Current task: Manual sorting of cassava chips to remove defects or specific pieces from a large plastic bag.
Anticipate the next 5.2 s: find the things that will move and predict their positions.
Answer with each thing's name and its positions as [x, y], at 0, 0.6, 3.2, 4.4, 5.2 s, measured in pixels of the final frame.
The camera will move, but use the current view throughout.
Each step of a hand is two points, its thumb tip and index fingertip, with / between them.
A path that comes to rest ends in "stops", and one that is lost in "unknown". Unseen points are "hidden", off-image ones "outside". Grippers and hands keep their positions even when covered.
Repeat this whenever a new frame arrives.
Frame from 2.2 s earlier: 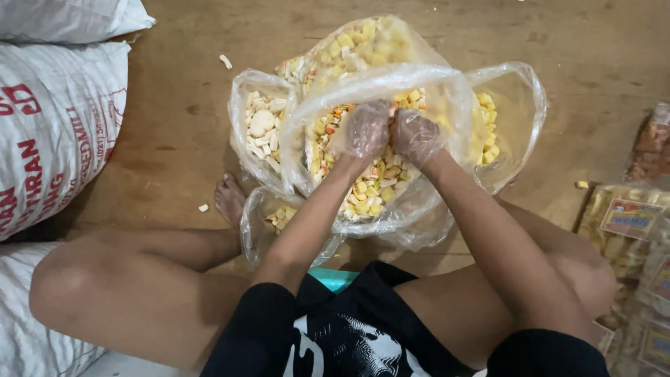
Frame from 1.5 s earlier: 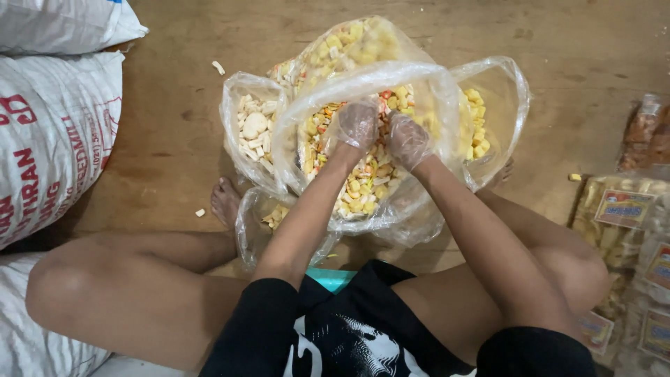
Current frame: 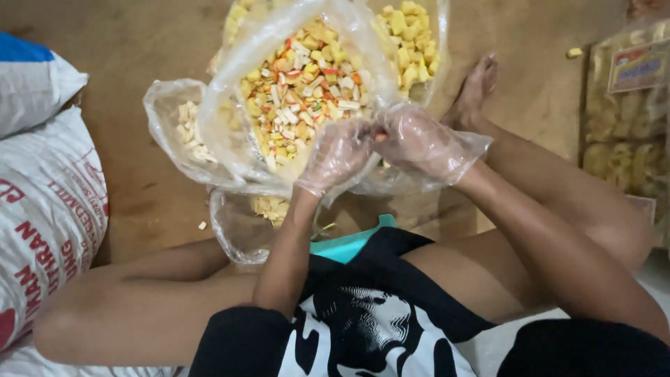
handful of orange-red cassava chips: [379, 136] [393, 153] hidden hidden hidden
left hand: [371, 141]/[376, 134] [369, 152]/[368, 151] [289, 101]/[287, 92] [194, 134]/[189, 121] [91, 158]/[96, 157]
right hand: [377, 146]/[378, 145] [403, 142]/[398, 125] [317, 95]/[320, 99] [206, 123]/[213, 117] [115, 146]/[118, 140]

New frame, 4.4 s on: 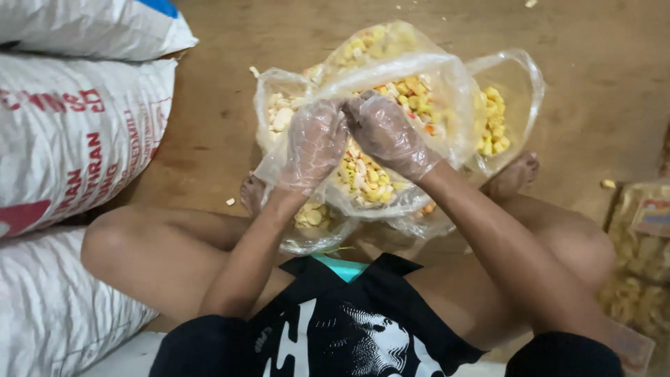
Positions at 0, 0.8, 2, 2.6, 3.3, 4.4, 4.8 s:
left hand: [342, 124]/[343, 112] [233, 103]/[236, 104] [337, 140]/[336, 143] [343, 152]/[340, 125] [334, 138]/[334, 138] [372, 157]/[356, 154] [369, 156]/[368, 136]
right hand: [342, 119]/[348, 117] [247, 102]/[252, 99] [359, 145]/[360, 127] [349, 134]/[353, 139] [363, 140]/[365, 144] [422, 151]/[423, 148] [427, 148]/[428, 144]

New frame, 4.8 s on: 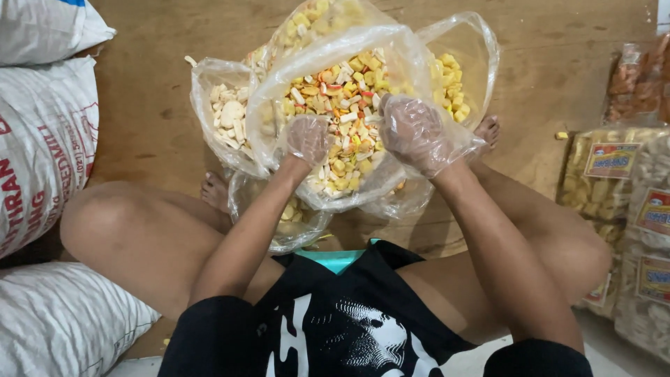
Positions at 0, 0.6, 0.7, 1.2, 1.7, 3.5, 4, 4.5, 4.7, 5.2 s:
left hand: [330, 140]/[325, 118] [344, 132]/[346, 127] [344, 135]/[345, 132] [347, 111]/[337, 106] [268, 105]/[256, 109] [302, 139]/[309, 142] [306, 150]/[307, 141] [305, 146]/[308, 140] [301, 143]/[306, 138] [311, 118]/[298, 116]
right hand: [387, 124]/[387, 119] [397, 121]/[401, 121] [397, 123]/[400, 121] [366, 115]/[366, 110] [274, 103]/[277, 97] [322, 122]/[340, 122] [311, 151]/[324, 148] [307, 145]/[315, 140] [312, 146]/[315, 133] [315, 110]/[318, 101]

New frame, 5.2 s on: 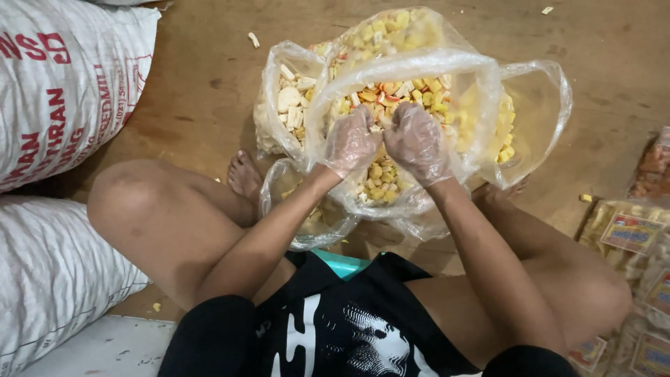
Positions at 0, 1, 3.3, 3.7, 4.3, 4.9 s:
handful of white cassava chips: [375, 129] [321, 92] hidden hidden hidden hidden
left hand: [382, 132]/[370, 127] [322, 99]/[317, 88] [362, 162]/[364, 171] [368, 172]/[366, 177] [351, 129]/[357, 124] [291, 107]/[297, 101]
right hand: [389, 126]/[394, 119] [331, 87]/[331, 84] [368, 132]/[366, 126] [367, 133]/[368, 131] [360, 105]/[359, 105] [307, 77]/[308, 70]

